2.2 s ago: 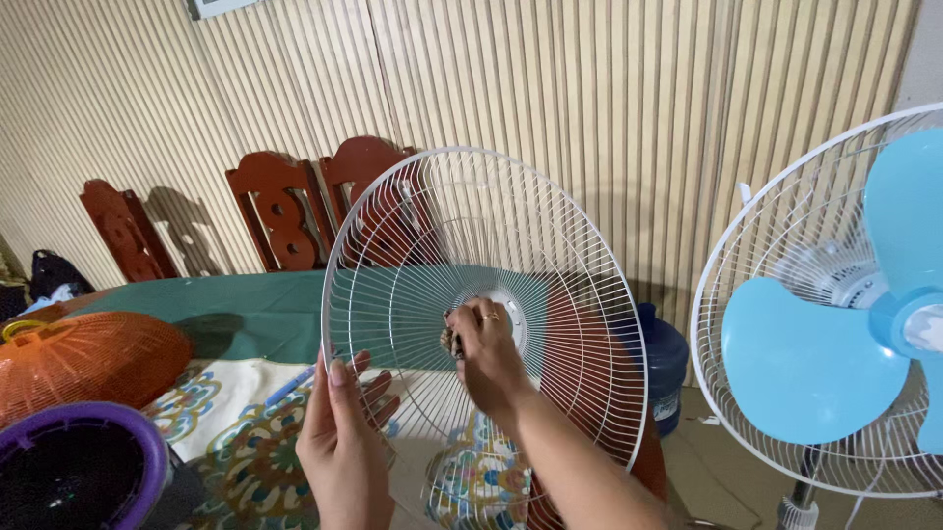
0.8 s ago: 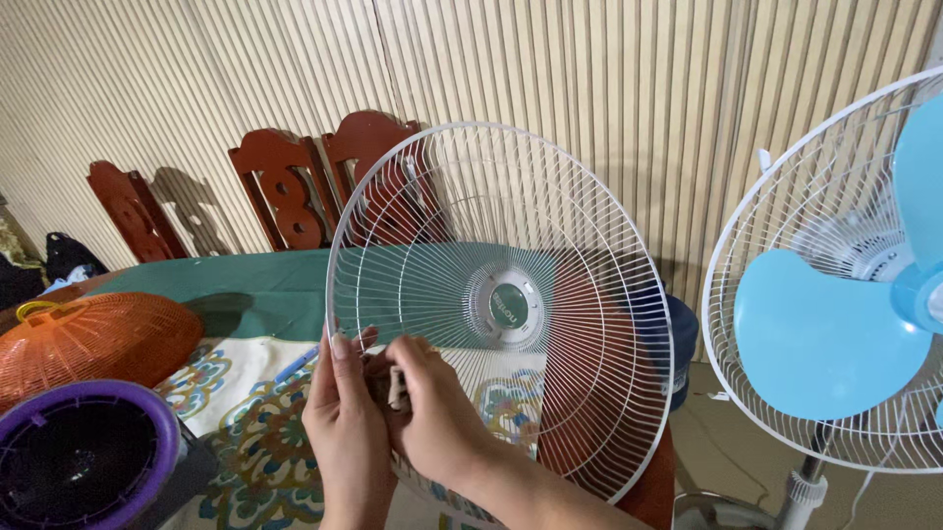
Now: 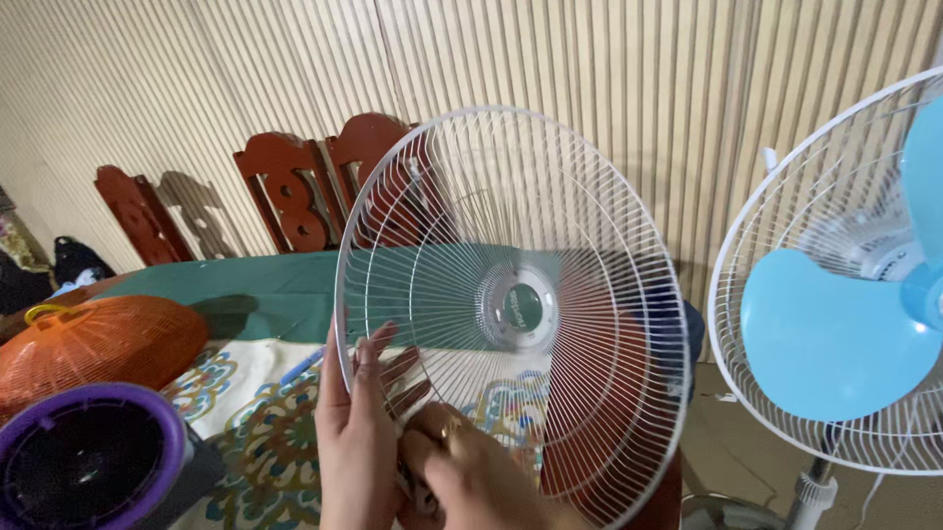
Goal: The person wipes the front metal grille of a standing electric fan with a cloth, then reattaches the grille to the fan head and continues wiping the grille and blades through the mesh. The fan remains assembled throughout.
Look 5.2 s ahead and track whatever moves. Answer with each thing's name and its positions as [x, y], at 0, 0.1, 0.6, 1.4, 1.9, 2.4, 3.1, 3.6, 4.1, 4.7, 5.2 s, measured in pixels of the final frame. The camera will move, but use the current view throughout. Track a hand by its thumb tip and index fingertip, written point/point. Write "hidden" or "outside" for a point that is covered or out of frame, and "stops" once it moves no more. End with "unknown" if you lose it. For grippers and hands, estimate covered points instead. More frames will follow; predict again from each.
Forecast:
white wire front fan grille: [517, 306] [527, 326] [526, 325] [477, 298] [476, 316] [496, 285] [481, 288] [495, 287] [472, 289] [473, 299] [462, 306]
brown patterned cloth: [417, 492] [453, 448] [399, 408] [432, 355] [396, 352] [369, 360] [455, 303] [371, 386] [432, 322] [396, 369] [356, 431]
left hand: [364, 355]/[354, 318] [360, 351]/[357, 321] [342, 365]/[374, 345] [341, 394]/[341, 364] [331, 399]/[330, 370] [325, 374]/[348, 338] [341, 376]/[334, 347] [313, 374]/[318, 335] [325, 370]/[316, 339] [291, 367]/[304, 335] [299, 362]/[305, 334]
right hand: [396, 511]/[395, 449] [439, 470]/[435, 416] [405, 407]/[390, 380] [418, 355]/[416, 321] [403, 361]/[399, 332] [362, 369]/[362, 338] [457, 308]/[456, 285] [367, 406]/[371, 365] [424, 322]/[420, 298] [409, 355]/[397, 356] [352, 444]/[343, 412]

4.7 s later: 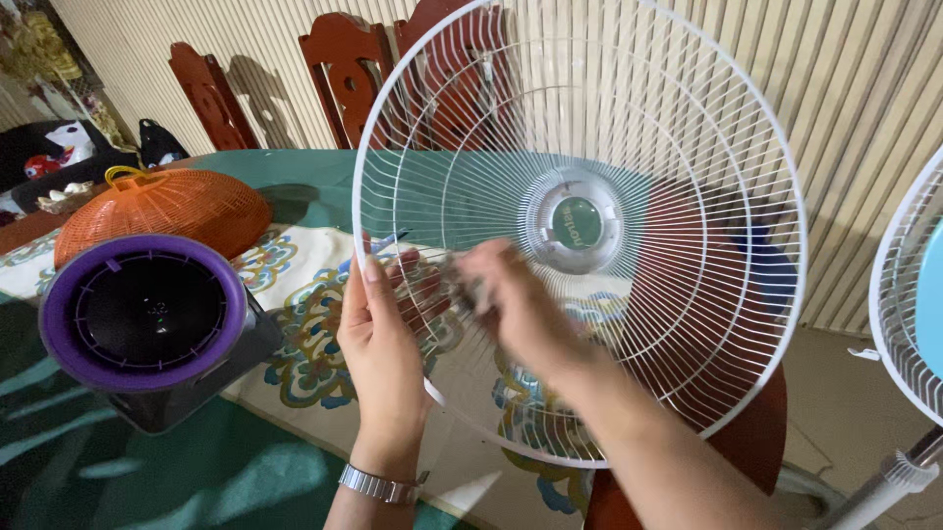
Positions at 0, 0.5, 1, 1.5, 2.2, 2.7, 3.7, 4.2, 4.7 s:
white wire front fan grille: [575, 222] [559, 229] [560, 232] [551, 233] [546, 231] [561, 239] [588, 225] [586, 233] [582, 221]
brown patterned cloth: [470, 290] [428, 347] [425, 342] [445, 328] [510, 269] [441, 377] [450, 312] [441, 314] [524, 257]
left hand: [369, 270]/[382, 239] [376, 266]/[383, 238] [376, 269]/[376, 237] [374, 275]/[364, 240] [380, 276]/[374, 243] [391, 272]/[357, 228] [386, 264]/[378, 223] [400, 270]/[387, 228] [402, 269]/[383, 231]
right hand: [486, 278]/[472, 277] [423, 359]/[416, 326] [440, 349]/[427, 318] [447, 319]/[437, 302] [508, 258]/[493, 261] [436, 419]/[437, 367] [448, 295]/[435, 289] [447, 309]/[432, 281] [524, 242]/[516, 237]

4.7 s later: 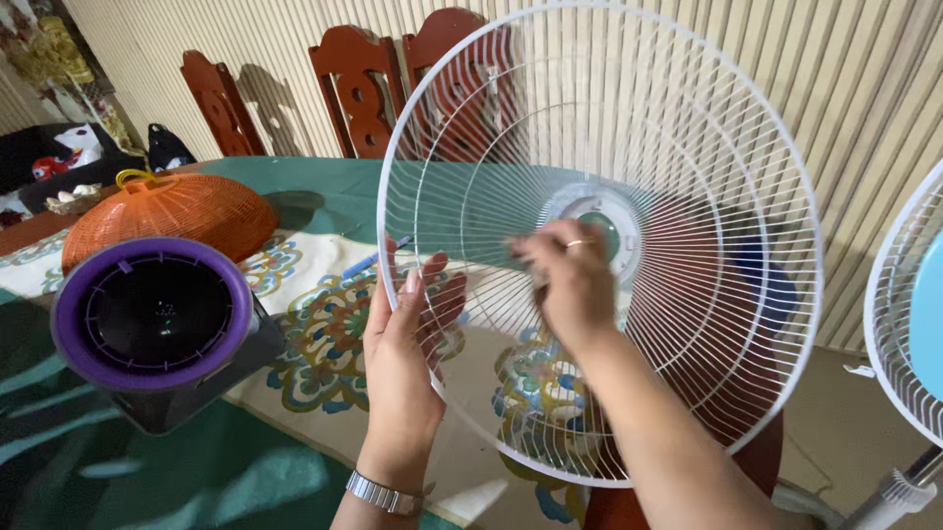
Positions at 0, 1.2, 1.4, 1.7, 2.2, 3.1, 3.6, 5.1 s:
brown patterned cloth: [533, 269] [529, 274] [452, 343] [473, 331] [532, 278] [535, 279] [467, 359] [451, 347]
left hand: [412, 282]/[393, 242] [409, 281]/[402, 249] [409, 279]/[415, 251] [417, 284]/[412, 247] [413, 284]/[412, 251] [420, 285]/[406, 252] [406, 284]/[394, 245] [406, 287]/[397, 250]
right hand: [533, 254]/[525, 250] [533, 266]/[526, 254] [440, 359]/[442, 332] [463, 317]/[453, 318] [539, 282]/[532, 260] [548, 265]/[536, 253] [446, 393]/[440, 361] [441, 360]/[460, 327]

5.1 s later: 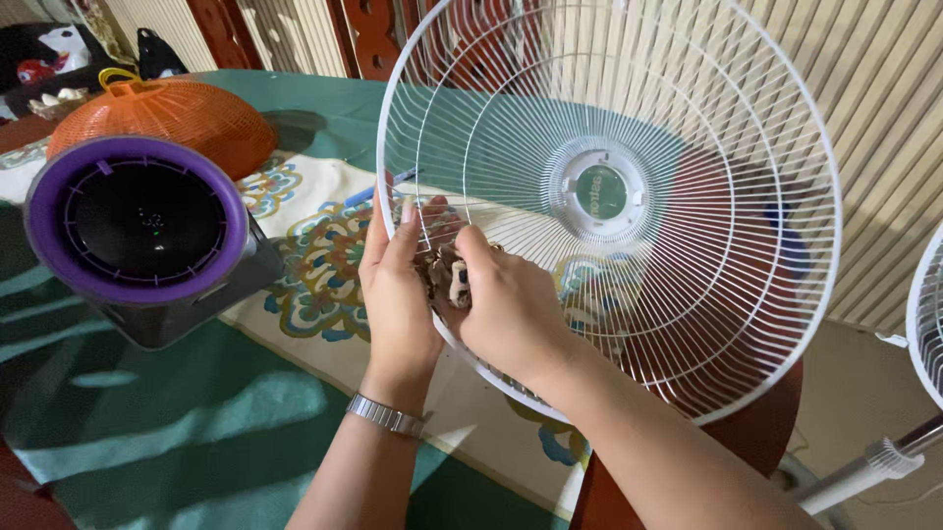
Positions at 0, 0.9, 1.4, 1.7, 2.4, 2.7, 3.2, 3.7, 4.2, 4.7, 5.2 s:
white wire front fan grille: [601, 193] [597, 188] [582, 185] [584, 193] [608, 199] [591, 185] [625, 158] [604, 172] [592, 173] [576, 185] [575, 185]
brown patterned cloth: [449, 280] [467, 293] [557, 213] [506, 343] [448, 290] [446, 294] [573, 165] [441, 267] [527, 200] [433, 284] [510, 225]
left hand: [408, 212]/[401, 175] [409, 217]/[394, 179] [409, 212]/[402, 178] [402, 210]/[399, 177] [436, 218]/[443, 186] [411, 227]/[405, 185] [429, 221]/[410, 164] [400, 209]/[393, 168] [423, 225]/[397, 181] [392, 217]/[384, 181] [405, 219]/[390, 181]
right hand: [437, 292]/[461, 260] [446, 309]/[463, 296] [551, 225]/[579, 192] [509, 412]/[501, 348] [429, 309]/[441, 253] [437, 325]/[424, 282] [561, 180]/[575, 148] [429, 279]/[428, 236] [533, 201]/[533, 178] [431, 300]/[427, 259] [511, 225]/[507, 207]

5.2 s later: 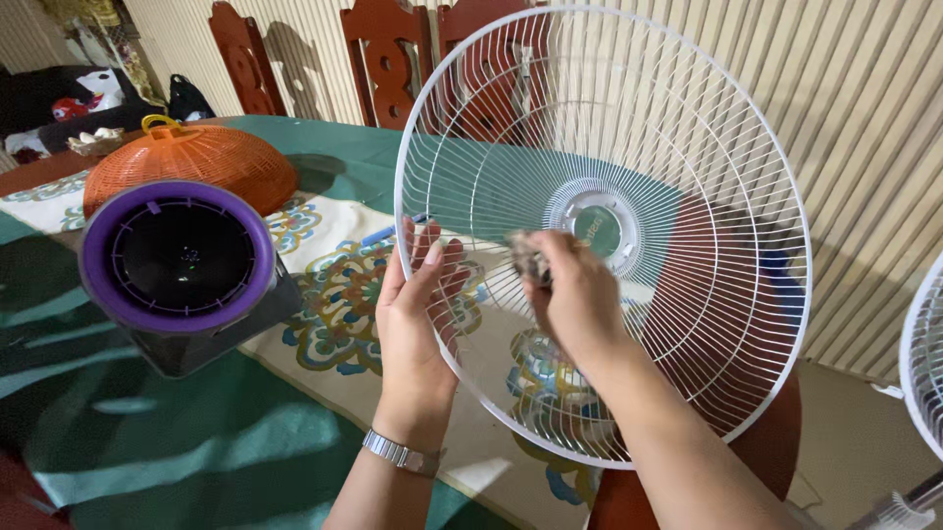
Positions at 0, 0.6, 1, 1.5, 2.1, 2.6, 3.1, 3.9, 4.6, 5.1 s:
white wire front fan grille: [595, 228] [591, 233] [578, 218] [600, 230] [599, 235] [601, 235] [592, 233] [592, 265] [618, 219] [619, 212]
brown patterned cloth: [529, 262] [459, 320] [541, 254] [458, 329] [514, 266] [464, 333] [498, 277] [480, 385] [493, 324] [563, 209]
left hand: [433, 256]/[418, 219] [422, 252]/[414, 216] [423, 253]/[411, 219] [419, 252]/[409, 213] [428, 259]/[413, 219] [428, 255]/[425, 221] [429, 259]/[411, 222] [435, 252]/[424, 219] [457, 253]/[465, 231] [460, 251]/[469, 226]
right hand: [531, 262]/[527, 245] [449, 335]/[454, 296] [536, 253]/[539, 248] [440, 353]/[443, 332] [529, 259]/[518, 243] [449, 356]/[453, 338] [500, 273]/[506, 252] [465, 412]/[475, 378] [477, 355]/[487, 315] [550, 213]/[561, 184]

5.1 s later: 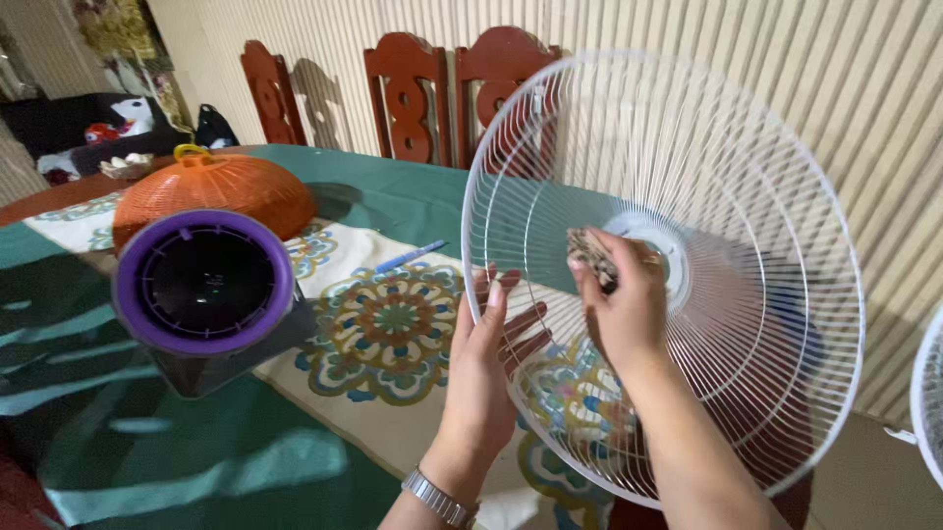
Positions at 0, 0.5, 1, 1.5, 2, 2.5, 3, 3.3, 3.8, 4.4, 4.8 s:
white wire front fan grille: [648, 264] [650, 273] [648, 270] [648, 276] [628, 279] [616, 276] [627, 273] [603, 279] [605, 282] [621, 282] [660, 261]
brown patterned cloth: [591, 256] [517, 321] [580, 283] [512, 351] [561, 310] [503, 368] [574, 286] [479, 366] [495, 356] [493, 359] [549, 288]
left hand: [493, 296]/[499, 270] [484, 298]/[512, 280] [489, 304]/[499, 277] [463, 294]/[491, 272] [459, 293]/[488, 281] [445, 290]/[467, 273] [448, 289]/[471, 267] [437, 284]/[461, 277] [435, 290]/[461, 275] [451, 285]/[476, 276] [490, 305]/[495, 271]
right hand: [578, 259]/[589, 232] [499, 326]/[488, 294] [590, 269]/[577, 261] [502, 366]/[490, 334] [562, 315]/[555, 297] [481, 382]/[467, 357] [584, 298]/[583, 276] [485, 380]/[481, 357] [495, 370]/[480, 354] [496, 365]/[488, 338] [558, 286]/[554, 279]

